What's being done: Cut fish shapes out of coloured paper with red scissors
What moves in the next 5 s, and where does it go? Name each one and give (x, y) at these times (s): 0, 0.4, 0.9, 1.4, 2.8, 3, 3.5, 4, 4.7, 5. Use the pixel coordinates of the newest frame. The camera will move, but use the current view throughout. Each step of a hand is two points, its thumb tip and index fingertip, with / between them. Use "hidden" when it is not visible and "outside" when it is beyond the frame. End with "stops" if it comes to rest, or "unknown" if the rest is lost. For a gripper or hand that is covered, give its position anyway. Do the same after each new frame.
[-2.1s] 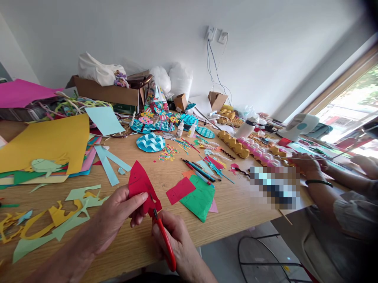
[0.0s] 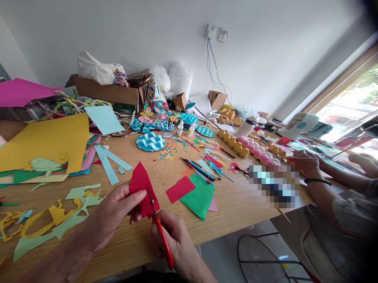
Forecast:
red-handled scissors: (161, 233) (161, 234) (165, 235) (171, 238) (165, 238) (166, 236) (159, 232) (158, 237) (153, 241) (160, 241)
red paper fish cutout: (143, 187) (141, 191) (144, 194) (154, 209) (149, 204) (150, 200) (148, 193) (147, 200) (147, 200) (150, 208)
left hand: (150, 192)/(145, 205) (147, 187)/(144, 195) (145, 185)/(135, 184) (151, 198)/(146, 186) (151, 197)/(148, 202) (152, 193)/(150, 198) (148, 190)/(147, 193) (147, 197)/(146, 204) (144, 200)/(145, 204) (152, 200)/(150, 210)
right hand: (149, 222)/(157, 240) (147, 225)/(158, 240) (154, 222)/(158, 238) (163, 220)/(156, 241) (155, 224)/(153, 240) (154, 222)/(155, 238) (148, 220)/(156, 234) (146, 223)/(152, 236) (147, 228)/(155, 236) (148, 229)/(154, 241)

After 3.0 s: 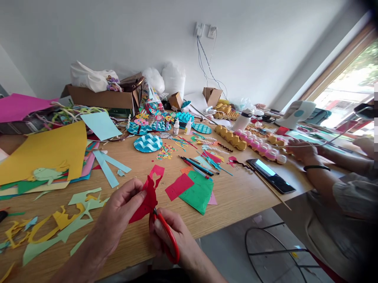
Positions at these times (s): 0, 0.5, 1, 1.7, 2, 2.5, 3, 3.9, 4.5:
red-handled scissors: (164, 230) (158, 228) (157, 233) (153, 237) (160, 236) (165, 235) (165, 234) (166, 234) (166, 238)
red paper fish cutout: (147, 198) (145, 192) (144, 199) (145, 199) (148, 206) (152, 206) (152, 205) (150, 209) (143, 215)
left hand: (149, 191)/(147, 196) (145, 189)/(145, 191) (144, 195)/(144, 203) (142, 198)/(143, 202) (149, 198)/(147, 207) (152, 197)/(149, 208) (152, 196)/(151, 205) (151, 198)/(149, 205) (148, 205)/(144, 211)
right hand: (151, 218)/(155, 234) (147, 218)/(156, 231) (145, 221)/(152, 232) (147, 225)/(155, 232) (148, 226)/(154, 237) (155, 221)/(151, 240) (155, 218)/(151, 235) (154, 222)/(156, 241) (150, 226)/(157, 242)

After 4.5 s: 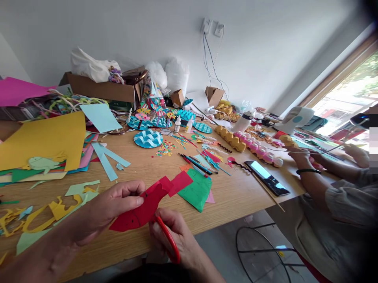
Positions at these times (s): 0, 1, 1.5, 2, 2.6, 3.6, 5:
red-handled scissors: (166, 233) (167, 235) (166, 232) (158, 218) (178, 226) (162, 223) (164, 225)
red paper fish cutout: (144, 209) (136, 215) (138, 207) (143, 184) (130, 187) (133, 191) (136, 194)
left hand: (149, 199)/(144, 206) (142, 208)/(135, 211) (142, 201)/(132, 202) (146, 181)/(143, 184) (137, 181)/(135, 184) (141, 186)/(135, 194) (144, 191)/(144, 196)
right hand: (151, 221)/(156, 237) (149, 227)/(164, 238) (148, 222)/(166, 232) (147, 202)/(155, 216) (165, 219)/(173, 235) (148, 219)/(156, 232) (149, 219)/(161, 233)

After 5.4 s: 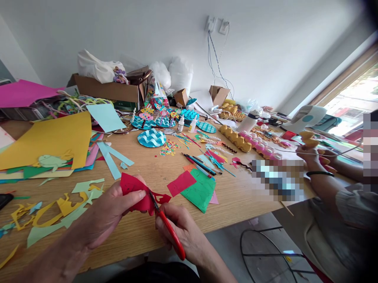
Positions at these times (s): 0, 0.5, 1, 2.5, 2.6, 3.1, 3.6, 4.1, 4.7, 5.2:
left hand: (148, 190)/(146, 195) (150, 193)/(149, 196) (149, 194)/(150, 194) (151, 195)/(154, 198) stops

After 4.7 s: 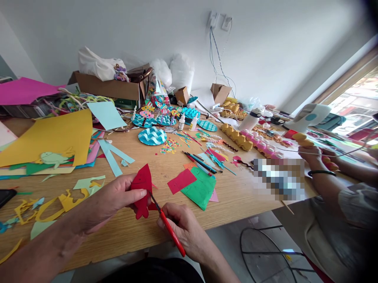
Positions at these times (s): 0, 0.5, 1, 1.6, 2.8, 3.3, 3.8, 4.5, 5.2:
red paper fish cutout: (142, 191) (142, 191) (142, 195) (142, 193) (147, 191) (151, 193) (151, 193) (152, 195) (153, 197)
left hand: (152, 192)/(154, 193) (152, 191)/(152, 194) (150, 193)/(150, 197) (150, 189)/(152, 192) (155, 188)/(154, 191) (158, 190)/(158, 193) (158, 189)/(157, 193) (156, 186)/(156, 193) (160, 189)/(157, 196)
right hand: (152, 218)/(168, 230) (153, 217)/(169, 229) (153, 218)/(169, 230) (153, 217)/(169, 228) (152, 218)/(160, 231) (153, 214)/(163, 229) stops

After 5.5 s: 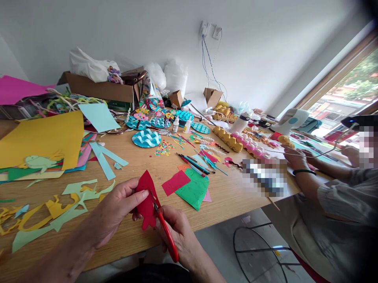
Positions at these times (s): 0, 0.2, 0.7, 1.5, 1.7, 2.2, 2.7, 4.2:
red paper fish cutout: (147, 198) (147, 198) (148, 199) (148, 203) (148, 204) (147, 207) (146, 208) (143, 216)

